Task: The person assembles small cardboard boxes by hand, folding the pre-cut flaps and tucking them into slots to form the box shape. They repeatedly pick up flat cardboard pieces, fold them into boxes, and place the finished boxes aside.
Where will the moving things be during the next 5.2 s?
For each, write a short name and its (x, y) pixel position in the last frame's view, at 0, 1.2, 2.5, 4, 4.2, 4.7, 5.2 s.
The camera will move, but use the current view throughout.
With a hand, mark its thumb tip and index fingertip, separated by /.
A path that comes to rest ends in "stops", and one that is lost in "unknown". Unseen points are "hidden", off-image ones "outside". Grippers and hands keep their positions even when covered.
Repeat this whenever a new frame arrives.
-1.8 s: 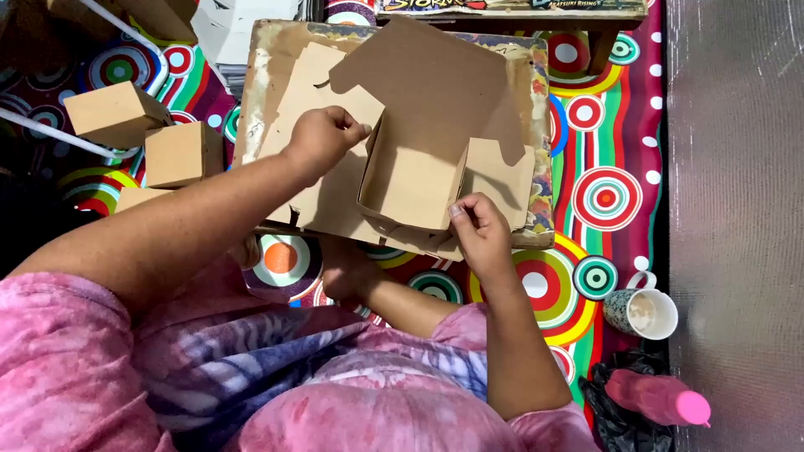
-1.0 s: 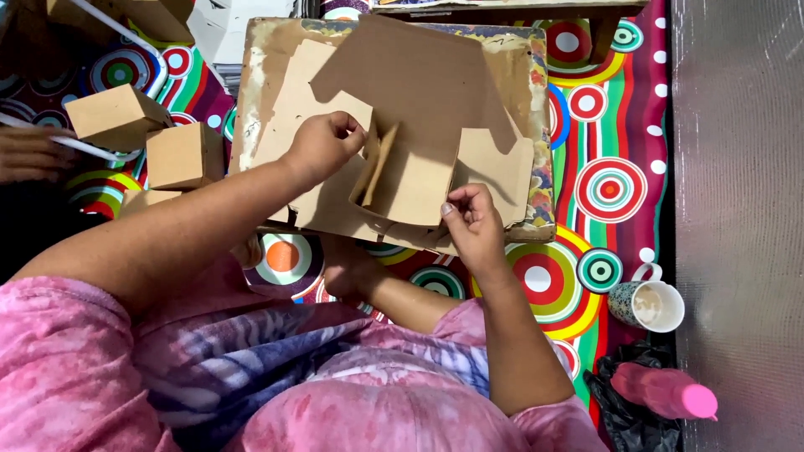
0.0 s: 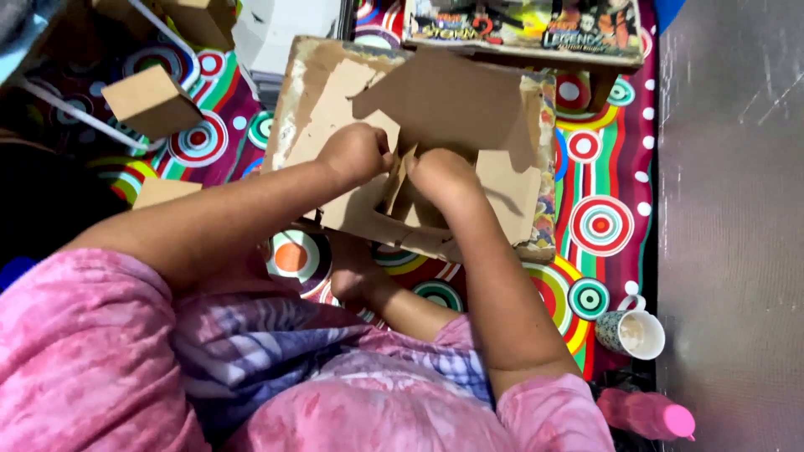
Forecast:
brown cardboard box: (437, 144) (437, 165) (448, 189) (466, 209) (485, 206) (503, 205) (474, 197)
left hand: (392, 156)/(383, 157) (398, 167)/(398, 127) (403, 221)/(416, 184) (428, 249)/(441, 203) (451, 317)/(447, 293) (472, 201)/(486, 215) (471, 223)/(477, 199)
right hand: (408, 167)/(422, 184) (545, 188)/(544, 177) (475, 220)/(467, 216) (469, 236)/(473, 233) (498, 237)/(502, 220) (500, 244)/(507, 234) (504, 228)/(498, 240)

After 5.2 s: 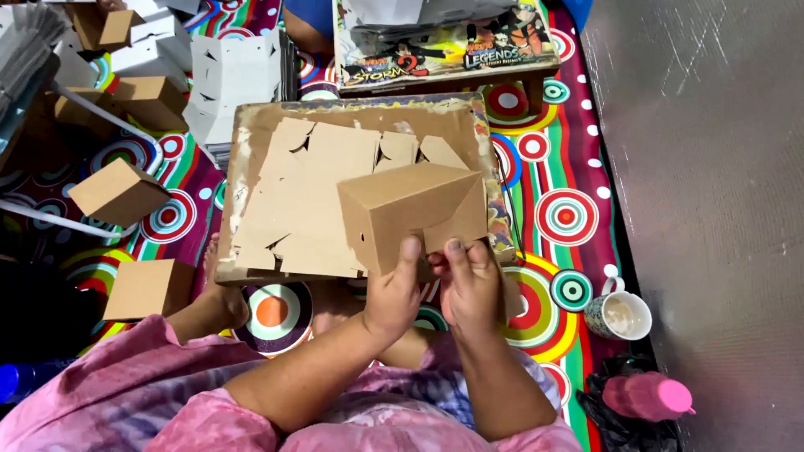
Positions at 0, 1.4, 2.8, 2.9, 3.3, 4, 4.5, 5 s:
brown cardboard box: (415, 216) (433, 215) (379, 223) (378, 223) (376, 235) (401, 203) (401, 181) (402, 180)
left hand: (411, 242)/(413, 218) (412, 210)/(400, 169) (348, 206)/(353, 221) (352, 206)/(355, 222) (344, 197)/(351, 211) (377, 193)/(370, 162) (414, 224)/(394, 169) (414, 221)/(414, 188)
right hand: (454, 239)/(452, 252) (490, 245)/(478, 233) (434, 240)/(454, 195) (433, 241)/(442, 202) (424, 256)/(429, 207) (425, 248)/(422, 215) (424, 244)/(426, 214) (429, 243)/(439, 223)

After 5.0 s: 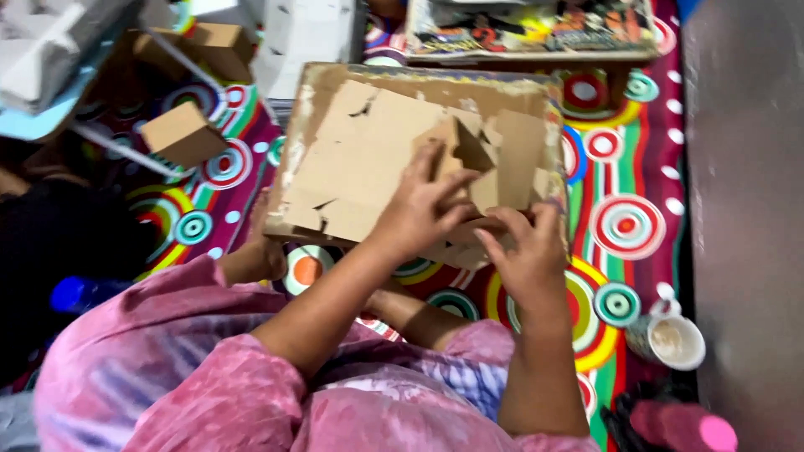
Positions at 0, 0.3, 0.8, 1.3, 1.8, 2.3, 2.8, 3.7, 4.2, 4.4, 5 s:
brown cardboard box: (462, 163) (467, 168) (471, 172) (467, 171) (470, 173) (468, 171) (464, 174) (501, 194) (486, 197) (488, 195) (491, 211)
left hand: (467, 208)/(475, 174) (460, 203)/(467, 173) (463, 203)/(468, 172) (470, 203)/(473, 173) (464, 199)/(464, 168) (480, 214)/(482, 185) (474, 204)/(474, 168) (458, 252)/(495, 228) (460, 249)/(479, 206) (461, 233)/(486, 197) (474, 251)/(493, 228)
right hand: (478, 234)/(493, 215) (487, 219)/(504, 224) (510, 213)/(530, 219) (495, 216)/(512, 217) (502, 227)/(509, 220) (482, 226)/(481, 215) (495, 222)/(520, 177) (591, 236)/(613, 184) (545, 225)/(531, 205) (541, 227)/(531, 209) (533, 230)/(533, 197)

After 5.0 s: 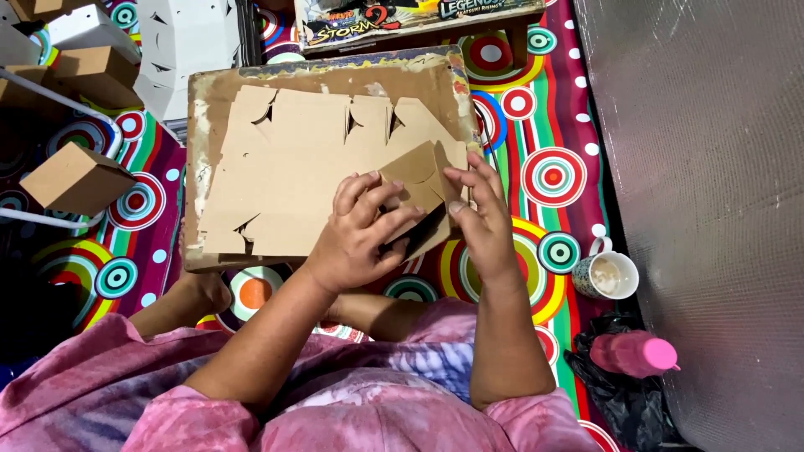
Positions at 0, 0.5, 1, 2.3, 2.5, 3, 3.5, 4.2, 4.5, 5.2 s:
brown cardboard box: (412, 195) (417, 197) (417, 198) (398, 192) (397, 188) (397, 192) (386, 194) (392, 190) (395, 190) (403, 202)
left hand: (406, 238)/(418, 212) (402, 221)/(415, 202) (403, 222)/(417, 201) (381, 200)/(368, 148) (391, 199)/(379, 143) (385, 196)/(377, 151) (346, 146)/(367, 128) (380, 191)/(382, 154) (389, 216)/(382, 206) (399, 237)/(417, 217)
right hand: (455, 205)/(449, 172) (462, 205)/(442, 187) (461, 201)/(443, 185) (465, 204)/(446, 150) (458, 207)/(443, 156) (445, 203)/(426, 166) (414, 205)/(424, 166) (409, 220)/(428, 170) (437, 212)/(421, 198) (445, 185)/(445, 158)

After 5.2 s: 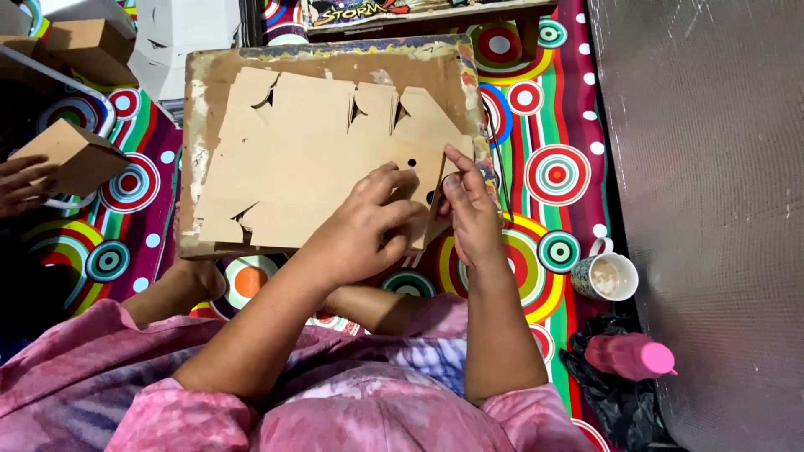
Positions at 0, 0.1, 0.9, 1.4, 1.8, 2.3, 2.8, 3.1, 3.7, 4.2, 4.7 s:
brown cardboard box: (408, 195) (409, 203) (410, 219) (408, 220) (411, 220) (405, 214) (395, 212) (397, 215) (389, 209) (405, 191) (395, 190)
left hand: (403, 230)/(423, 211) (411, 236)/(422, 220) (427, 234)/(431, 176) (421, 225)/(424, 174) (422, 226)/(425, 176) (415, 213)/(413, 165) (400, 207)/(403, 155) (401, 219)/(407, 159) (395, 207)/(400, 151) (419, 182)/(400, 130) (412, 188)/(398, 132)
right hand: (452, 179)/(453, 150) (450, 179)/(449, 158) (447, 194)/(452, 182) (435, 199)/(445, 177) (434, 203)/(443, 182) (436, 186)/(450, 167) (412, 222)/(430, 187) (415, 234)/(427, 200) (407, 230)/(415, 196) (439, 215)/(440, 190) (425, 210)/(425, 196)

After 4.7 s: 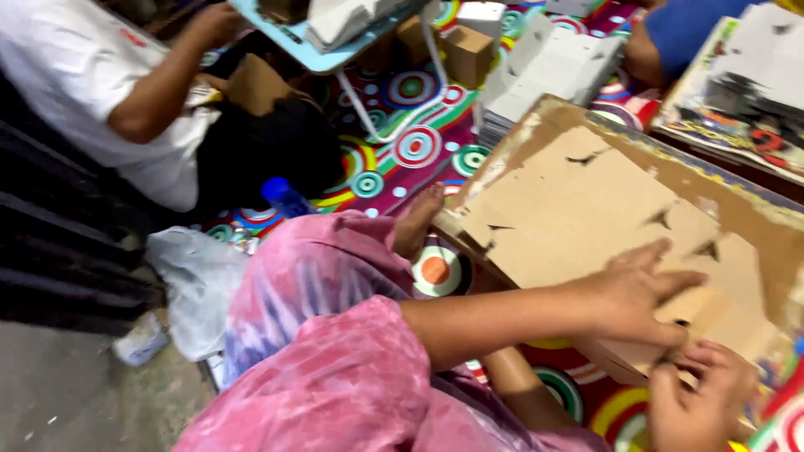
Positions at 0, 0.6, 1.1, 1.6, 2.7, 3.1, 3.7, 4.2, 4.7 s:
brown cardboard box: (672, 326) (657, 316) (662, 293) (718, 321) (514, 69) (419, 165) (469, 149) stops
flat pre-cut brown cardboard sheet: (609, 232) (609, 232) (609, 232) (609, 232) (609, 232) (609, 232) (609, 232) (602, 253) (608, 254)
left hand: (681, 335)/(705, 276) (632, 290)/(649, 229) (619, 250)/(633, 197) (657, 299)/(668, 250) (483, 22)/(479, 18) (402, 148)/(391, 165) (505, 256)/(556, 221) (518, 277)/(531, 266) (514, 252)/(510, 248)
right hand: (674, 364)/(689, 354) (621, 341)/(655, 325) (692, 336)/(732, 323) (756, 369)/outside (697, 345)/(731, 333) (739, 359)/(759, 348) outside (705, 369)/(713, 348) (719, 373)/(732, 357)

